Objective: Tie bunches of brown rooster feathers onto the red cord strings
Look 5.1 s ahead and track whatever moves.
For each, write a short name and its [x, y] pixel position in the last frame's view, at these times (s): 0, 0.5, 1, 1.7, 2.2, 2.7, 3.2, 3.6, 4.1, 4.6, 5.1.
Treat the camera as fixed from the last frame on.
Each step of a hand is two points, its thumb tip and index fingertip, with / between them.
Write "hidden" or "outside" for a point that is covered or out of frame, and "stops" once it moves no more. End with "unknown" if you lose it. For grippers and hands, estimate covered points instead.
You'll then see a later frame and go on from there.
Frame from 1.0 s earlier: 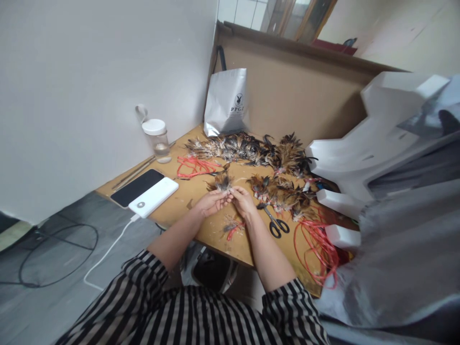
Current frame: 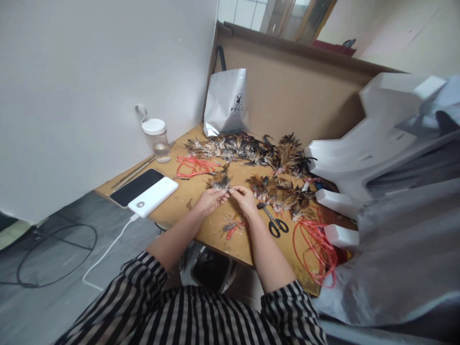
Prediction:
small bunch of brown feathers: [221, 180] [221, 181] [221, 181] [224, 184] [223, 186] [225, 186] [221, 180] [210, 177] [213, 179] stops
left hand: [226, 192]/[227, 193] [227, 192]/[228, 195] [227, 192]/[229, 193] [230, 196]/[231, 199] [231, 197]/[231, 202] [228, 199]/[229, 201] [226, 191]/[227, 194] [215, 185]/[217, 184] [218, 188]/[221, 187] stops

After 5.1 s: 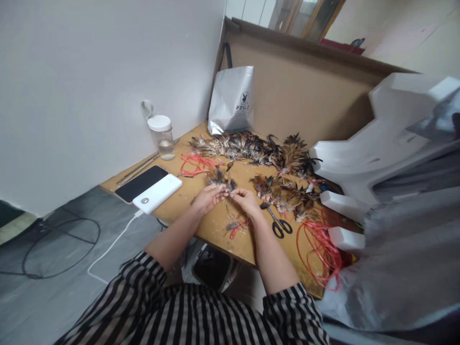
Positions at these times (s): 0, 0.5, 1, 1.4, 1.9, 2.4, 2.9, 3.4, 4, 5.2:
left hand: [223, 187]/[225, 187] [228, 191]/[229, 192] [227, 191]/[228, 195] [226, 189]/[228, 188] [227, 191]/[228, 193] [228, 192]/[229, 194] [229, 193]/[229, 196] [231, 194]/[232, 197] [230, 192]/[230, 194] [225, 189]/[227, 188]
right hand: [231, 195]/[231, 196] [233, 197]/[232, 198] [232, 199]/[233, 198] [234, 192]/[236, 192] [228, 192]/[229, 193] [228, 194]/[233, 194] [232, 192]/[235, 193] [232, 191]/[234, 193] [241, 187]/[240, 188] [244, 196]/[244, 198]

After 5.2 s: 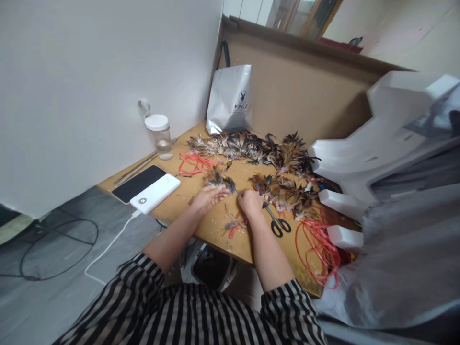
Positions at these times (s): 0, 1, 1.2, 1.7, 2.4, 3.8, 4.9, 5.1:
small bunch of brown feathers: [215, 179] [215, 179] [216, 179] [220, 181] [222, 183] [228, 185] stops
left hand: [223, 188]/[225, 187] [224, 189]/[226, 188] [224, 189]/[226, 189] [227, 193]/[230, 192] [231, 196]/[231, 200] [230, 197]/[229, 201] stops
right hand: [242, 195]/[243, 197] [241, 199]/[242, 200] [240, 196]/[240, 199] [231, 188]/[230, 189] [229, 193]/[230, 192] [228, 192]/[229, 197] stops

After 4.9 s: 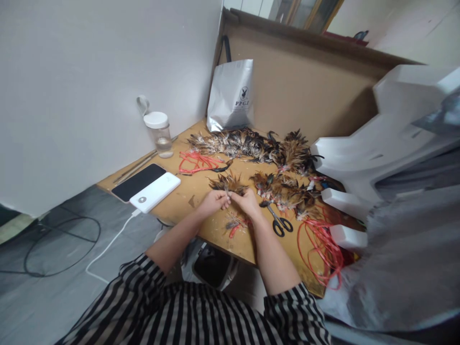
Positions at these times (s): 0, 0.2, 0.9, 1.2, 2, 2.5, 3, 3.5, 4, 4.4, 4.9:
small bunch of brown feathers: [227, 184] [228, 185] [222, 174] [223, 172] [235, 170] [233, 171] [236, 173] [233, 171] [226, 171] [233, 172] [235, 174]
short red cord piece: [239, 224] [239, 224] [239, 224] [239, 224] [239, 224] [239, 224] [248, 229] [259, 209] [239, 191] stops
left hand: [231, 199]/[230, 203] [231, 199]/[231, 203] [225, 186]/[228, 185] [226, 182]/[228, 181] [237, 182]/[237, 184] [234, 182]/[235, 184] [236, 185]/[236, 188] [235, 184]/[237, 185] [230, 181]/[233, 179] [234, 186]/[236, 186] [236, 186]/[238, 186]
right hand: [231, 193]/[230, 197] [232, 193]/[230, 195] [242, 187]/[243, 183] [229, 195]/[232, 189] [238, 189]/[239, 190] [260, 210]/[258, 210] [260, 225]/[258, 226] [262, 204]/[261, 206] [240, 189]/[241, 192] [237, 191]/[237, 195] [239, 190]/[238, 190]

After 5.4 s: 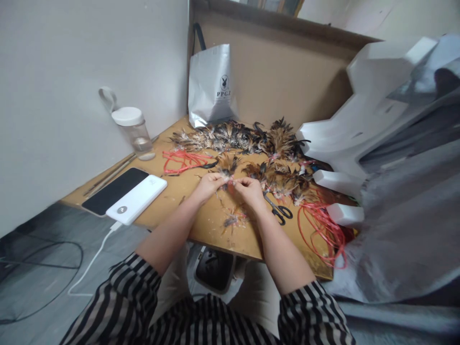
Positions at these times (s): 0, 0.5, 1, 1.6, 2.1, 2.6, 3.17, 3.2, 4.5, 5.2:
small bunch of brown feathers: [227, 167] [226, 166] [195, 160] [225, 157] [229, 167] [228, 168] [233, 177] [233, 177] [236, 175] [235, 196]
short red cord piece: [231, 182] [234, 179] [256, 177] [251, 177] [239, 185] [231, 186] [234, 189] [233, 189] [234, 186] [236, 195]
left hand: [230, 180]/[232, 180] [228, 178]/[230, 179] [198, 173]/[197, 174] [227, 172]/[232, 173] [230, 179]/[232, 182] [229, 178]/[228, 182] [232, 188]/[232, 192] [232, 187]/[232, 192] [235, 183]/[232, 186] [235, 194]/[231, 199]
right hand: [233, 182]/[231, 186] [239, 179]/[239, 182] [260, 172]/[260, 172] [249, 180]/[251, 178] [239, 187]/[240, 186] [235, 188]/[234, 188] [240, 186]/[239, 190] [240, 186]/[239, 190] [237, 185]/[236, 187] [236, 189]/[234, 192]

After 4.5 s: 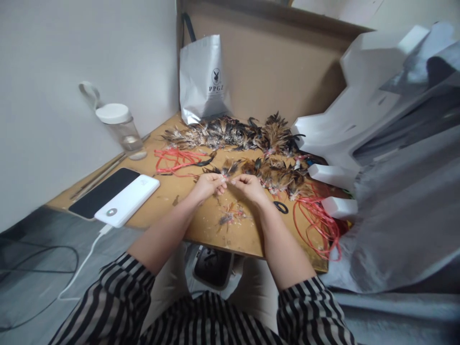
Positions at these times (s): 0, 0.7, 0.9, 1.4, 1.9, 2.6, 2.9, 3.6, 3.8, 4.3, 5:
small bunch of brown feathers: [230, 172] [229, 193] [236, 193] [232, 171] [233, 171] [238, 171] [240, 172] [235, 186] [234, 186] [232, 183] [229, 183]
short red cord piece: [227, 183] [229, 193] [229, 196] [229, 183] [228, 183] [231, 184] [231, 186] [231, 191] [231, 191] [230, 191] [229, 197]
left hand: [229, 180]/[227, 183] [230, 191]/[226, 197] [234, 194]/[231, 200] [228, 182]/[228, 182] [226, 184]/[226, 183] [230, 185]/[232, 187] [229, 185]/[227, 190] [232, 190]/[232, 194] [232, 193]/[231, 192] stops
right hand: [231, 182]/[231, 184] [230, 186]/[229, 189] [235, 184]/[235, 187] [232, 182]/[234, 186] [232, 181]/[234, 184] [233, 179]/[233, 181] [235, 180]/[236, 183] [233, 188]/[236, 193] [234, 191]/[237, 196] [234, 186]/[232, 187] [234, 198]/[233, 199]

